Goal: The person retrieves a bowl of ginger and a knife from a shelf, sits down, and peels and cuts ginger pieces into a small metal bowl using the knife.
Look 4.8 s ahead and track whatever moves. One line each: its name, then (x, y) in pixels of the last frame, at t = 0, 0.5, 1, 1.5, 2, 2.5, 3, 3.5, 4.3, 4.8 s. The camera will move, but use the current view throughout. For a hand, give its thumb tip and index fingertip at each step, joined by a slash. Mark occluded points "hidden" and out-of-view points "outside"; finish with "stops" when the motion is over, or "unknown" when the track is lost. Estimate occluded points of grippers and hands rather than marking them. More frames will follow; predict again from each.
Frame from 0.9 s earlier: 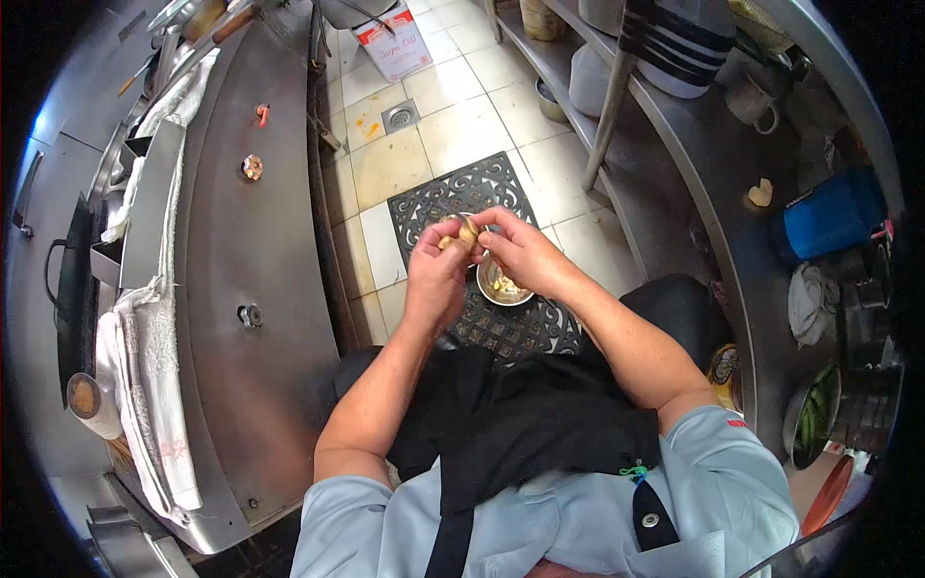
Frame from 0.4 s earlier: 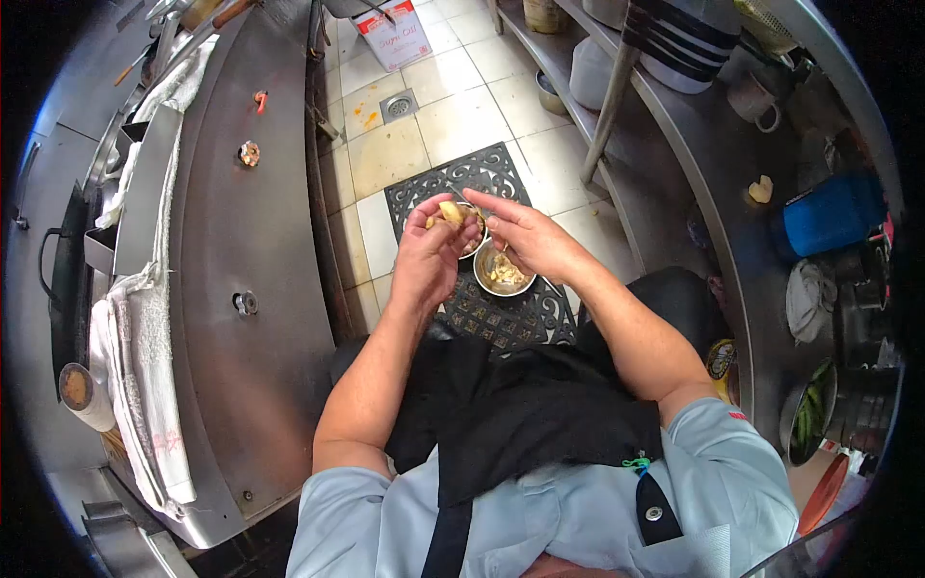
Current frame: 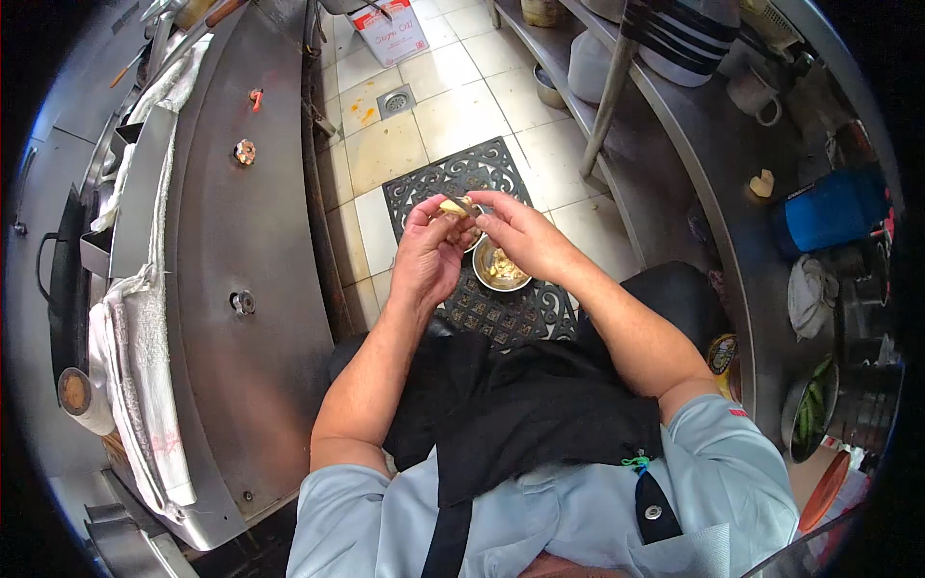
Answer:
small paring knife: (461, 204) (459, 211) (460, 211) (452, 211) (466, 210) (468, 212) (458, 214) (459, 212) (461, 212) (474, 220)
peeled yellow ginger piece: (452, 208) (459, 208) (460, 208) (461, 208) (462, 213) (435, 214) (459, 215) (461, 219) (458, 219) (484, 212)
left hand: (451, 214)/(444, 196) (453, 214)/(445, 201) (450, 215)/(449, 200) (444, 215)/(453, 210) (456, 213)/(458, 209) (423, 206)/(425, 200) (450, 217)/(449, 202) (452, 220)/(447, 210) (455, 220)/(449, 207) (478, 215)/(483, 196)
right hand: (479, 219)/(472, 197) (477, 225)/(471, 208) (479, 224)/(467, 211) (478, 227)/(466, 209) (478, 225)/(466, 217) (495, 228)/(477, 198) (481, 225)/(474, 197) (477, 228)/(460, 205) (477, 223)/(461, 200) (497, 238)/(481, 225)

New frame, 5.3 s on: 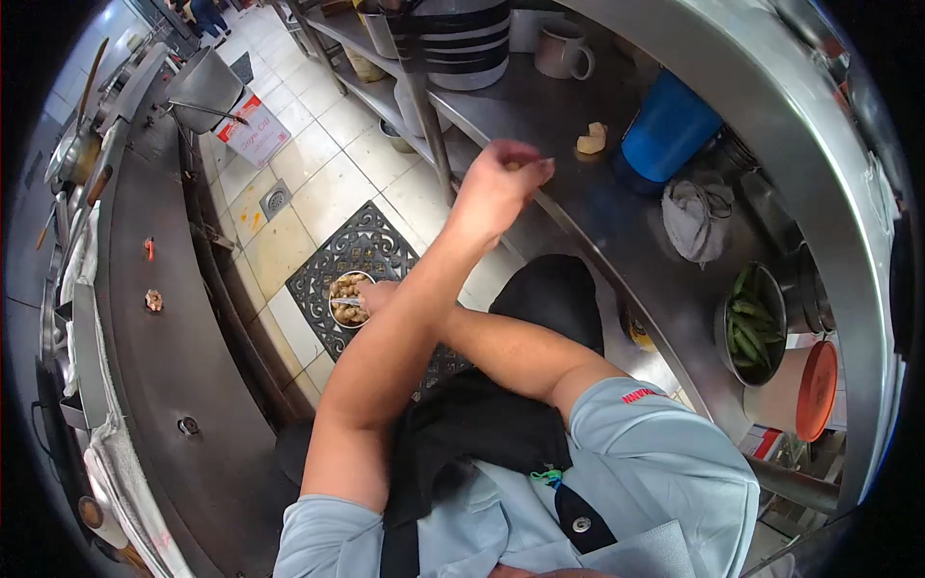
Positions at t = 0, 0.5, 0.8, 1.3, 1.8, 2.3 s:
small paring knife: (347, 301) (344, 301) (342, 301) (305, 284) (297, 279) (300, 296)
peeled yellow ginger piece: (452, 228) (591, 164) stops
unpeeled brown ginger piece: hidden (354, 261) (307, 296) stops
left hand: (545, 167)/(536, 160) (348, 262)/(359, 232) (296, 300)/(298, 274) (294, 301)/(299, 284) (292, 300)/(298, 294) (289, 300)/(293, 284)
right hand: (354, 304)/(361, 306) (354, 310)/(344, 301) (353, 299)/(357, 291) (321, 294)/(318, 285) (320, 293)/(316, 288) (320, 305)/(312, 285)

